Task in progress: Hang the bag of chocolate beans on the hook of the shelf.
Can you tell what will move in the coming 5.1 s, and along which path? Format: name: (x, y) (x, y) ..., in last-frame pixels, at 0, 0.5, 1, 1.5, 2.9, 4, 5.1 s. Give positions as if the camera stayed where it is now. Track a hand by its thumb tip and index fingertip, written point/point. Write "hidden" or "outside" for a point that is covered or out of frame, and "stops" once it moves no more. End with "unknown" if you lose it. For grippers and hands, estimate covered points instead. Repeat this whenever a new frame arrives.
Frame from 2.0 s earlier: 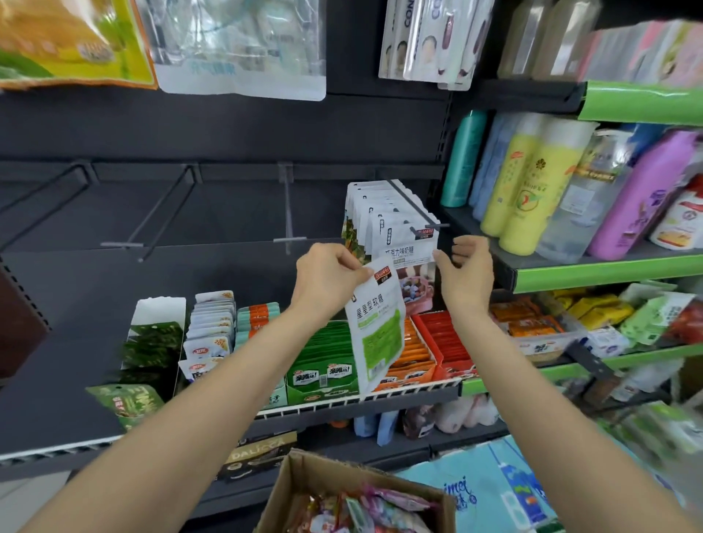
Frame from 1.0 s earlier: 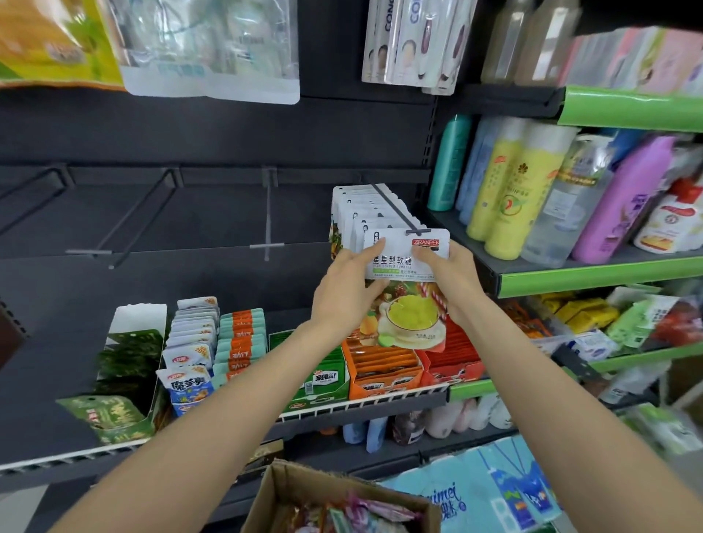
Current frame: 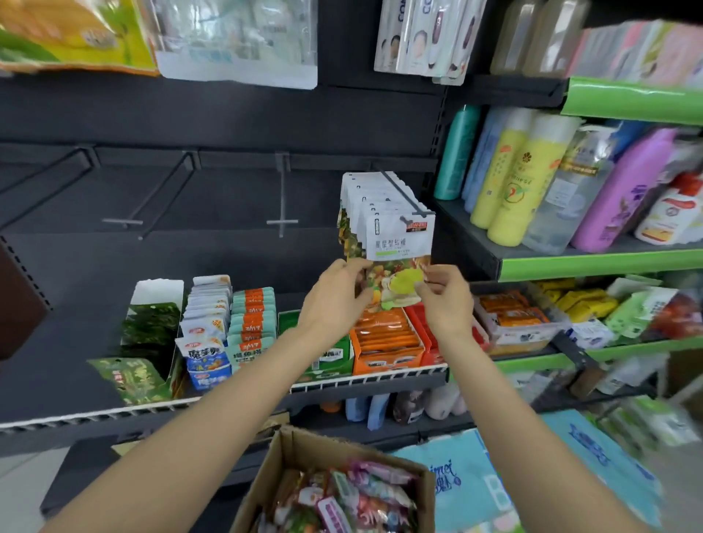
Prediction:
white chocolate candy bag with pink cup picture: hidden outside outside outside (339, 506) (408, 267) (407, 259)
orange-edged bag of chocolate beans: hidden hidden hidden hidden outside (334, 280) (308, 292)
left hand: (372, 283)/(371, 256) outside/(301, 523) outside outside (231, 446)/(232, 447) (304, 242)/(305, 246) (263, 280)/(256, 279)
right hand: (417, 282)/(427, 269) outside outside outside (357, 478)/(354, 460) (430, 226)/(422, 236) (335, 295)/(337, 284)

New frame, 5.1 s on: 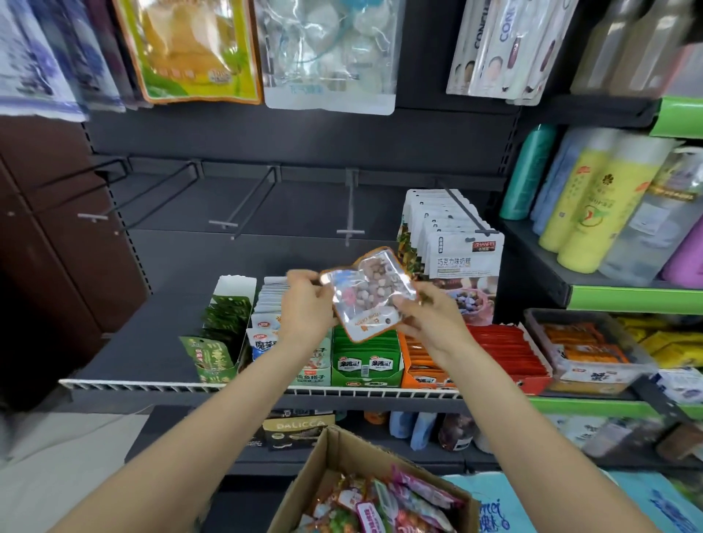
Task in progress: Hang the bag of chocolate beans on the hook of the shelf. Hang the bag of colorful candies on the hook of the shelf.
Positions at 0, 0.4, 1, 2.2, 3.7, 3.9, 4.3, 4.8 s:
orange-edged bag of chocolate beans: (370, 293) (351, 300) (349, 279) (354, 205) (348, 210) stops
pink-edged bag of pastel candies: hidden hidden hidden hidden (432, 467) (415, 442) (314, 374) (242, 273)
left hand: (329, 281)/(322, 280) (327, 280)/(319, 279) (324, 273)/(326, 229) (333, 208)/(334, 183) (407, 459)/(397, 432) (419, 420)/(417, 419) (279, 341)/(295, 345) (205, 273)/(200, 230)
right hand: (392, 302)/(394, 291) (352, 280)/(365, 262) (369, 257)/(374, 235) (353, 192)/(363, 205) (442, 465)/(444, 464) (409, 438)/(405, 437) (318, 386)/(321, 341) (236, 277)/(248, 239)

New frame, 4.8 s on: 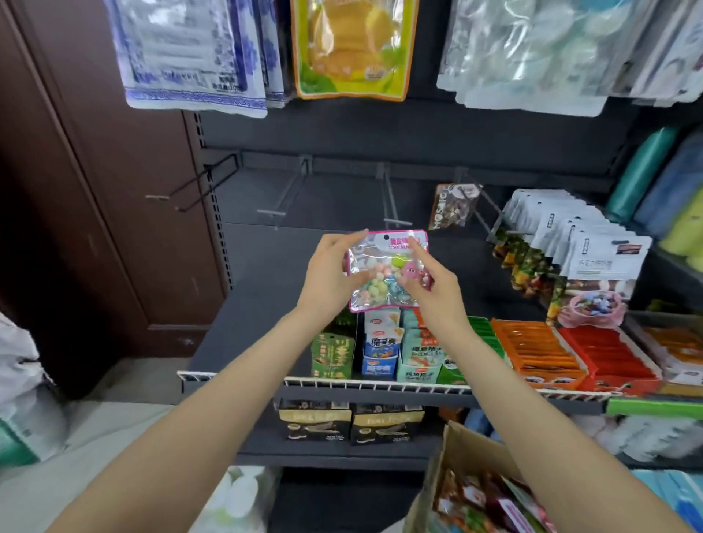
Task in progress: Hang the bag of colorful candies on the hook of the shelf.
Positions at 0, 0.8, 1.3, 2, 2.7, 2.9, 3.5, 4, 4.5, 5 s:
pink-edged bag of pastel candies: (388, 270) (386, 228) (381, 203) stops
pink-edged bag of pastel candies: hidden hidden hidden hidden (581, 459) (568, 423) (463, 319) (422, 313) (415, 329) (402, 276)
green-edged bag of colorful candies: hidden hidden hidden hidden (572, 479) (555, 444) (426, 324) (393, 324) (379, 315) (335, 273)
left hand: (372, 270)/(365, 227) (360, 223)/(363, 191) (362, 211)/(365, 188) (517, 480)/(530, 467) (574, 445)/(570, 436) (560, 407)/(554, 393) (435, 299)/(433, 299) (401, 304)/(399, 301) (388, 290)/(393, 283) (328, 250)/(340, 250)
right hand: (403, 275)/(411, 237) (395, 237)/(404, 211) (395, 217)/(407, 199) (585, 519)/(577, 481) (597, 475)/(598, 479) (584, 432)/(594, 452) (485, 327)/(476, 304) (419, 335)/(407, 315) (419, 303)/(436, 283) (414, 246)/(412, 260)

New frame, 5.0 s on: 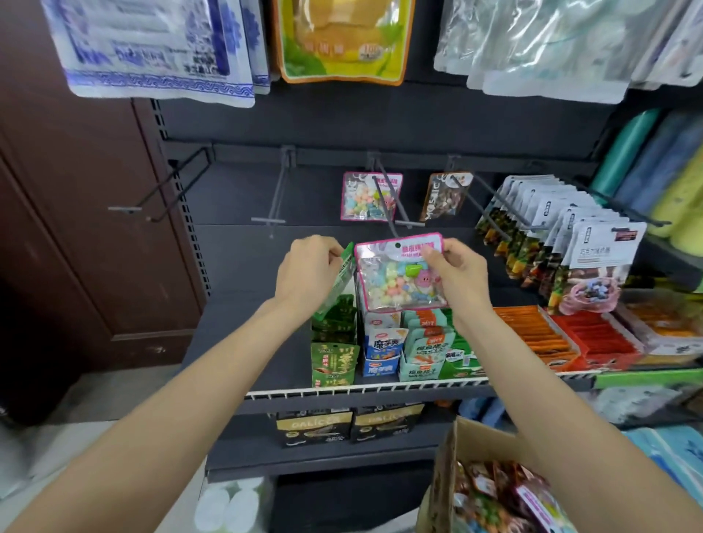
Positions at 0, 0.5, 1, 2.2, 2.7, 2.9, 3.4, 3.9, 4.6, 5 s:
pink-edged bag of pastel candies: (401, 274) (408, 268) (392, 225) (367, 192) (367, 192) (367, 192) (367, 192) (367, 192) hidden hidden
green-edged bag of colorful candies: (339, 280) (341, 273) (345, 258) (396, 279) (397, 270) (392, 269) (382, 217) (374, 199) (371, 207) (371, 207)
pink-edged bag of pastel candies: (555, 520) (555, 520) (555, 520) (555, 520) (555, 520) (555, 520) (555, 520) (555, 520) (555, 520) (538, 496)
left hand: (331, 256)/(343, 254) (327, 242)/(342, 240) (327, 231)/(340, 234) (380, 254)/(372, 225) (391, 271)/(376, 223) (388, 268)/(373, 221) (362, 222)/(362, 184) (368, 224)/(359, 196) outside/(533, 515) (535, 487)/(511, 467)
right hand: (426, 247)/(424, 262) (423, 238)/(421, 251) (412, 209)/(406, 220) (420, 261)/(410, 251) (419, 253)/(433, 225) (417, 254)/(410, 237) (402, 228)/(408, 207) (398, 228)/(405, 205) outside outside

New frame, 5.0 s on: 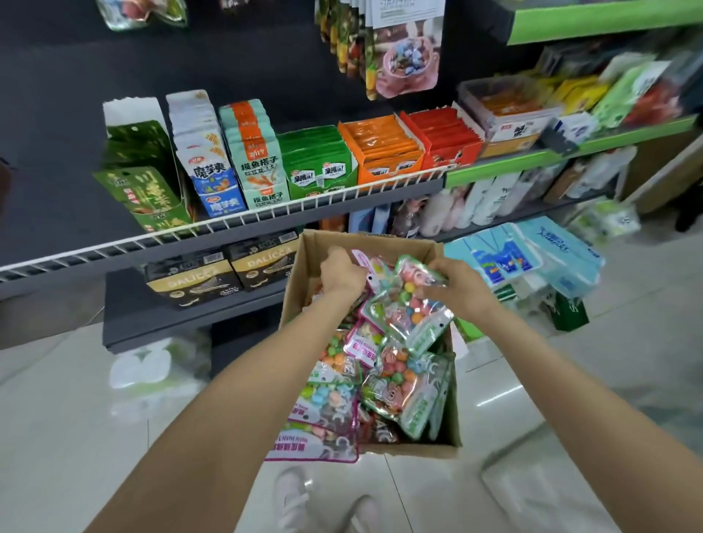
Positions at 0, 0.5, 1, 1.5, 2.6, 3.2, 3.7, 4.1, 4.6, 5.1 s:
green-edged bag of colorful candies: (410, 308) (343, 209) (147, 70) (85, 32) outside outside outside outside hidden hidden
pink-edged bag of pastel candies: (371, 275) (287, 175) (120, 137) (33, 33) (81, 28) (127, 48) (144, 48) (143, 9) outside outside
left hand: (359, 265)/(344, 257) (284, 141)/(292, 133) (95, 68)/(112, 74) outside/(3, 15) outside outside outside outside outside (249, 155)/(249, 145)
right hand: (415, 289)/(423, 279) (341, 186)/(333, 162) (173, 69)/(195, 79) outside/(148, 3) outside outside outside outside outside (300, 168)/(300, 152)

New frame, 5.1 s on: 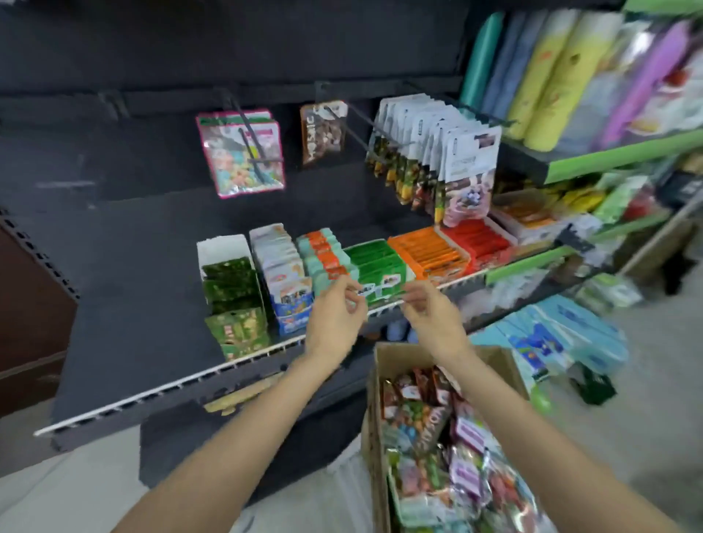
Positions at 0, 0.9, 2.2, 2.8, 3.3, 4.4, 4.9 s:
green-edged bag of colorful candies: (511, 495) (559, 487) (254, 216) (242, 172) (225, 152) (225, 152) hidden
pink-edged bag of pastel candies: hidden (490, 456) (216, 224) (216, 220) (256, 242) (271, 214) (250, 161)
left hand: (361, 297)/(362, 289) (489, 419)/(498, 417) (200, 202)/(213, 200) (187, 194)/(205, 187) (255, 194)/(260, 187) (236, 204)/(232, 162) (235, 181)/(226, 125)
right hand: (405, 305)/(401, 289) (535, 454)/(531, 429) (276, 174)/(274, 180) (267, 139)/(262, 145) (282, 200)/(269, 207) (294, 193)/(289, 166) (262, 174)/(272, 143)

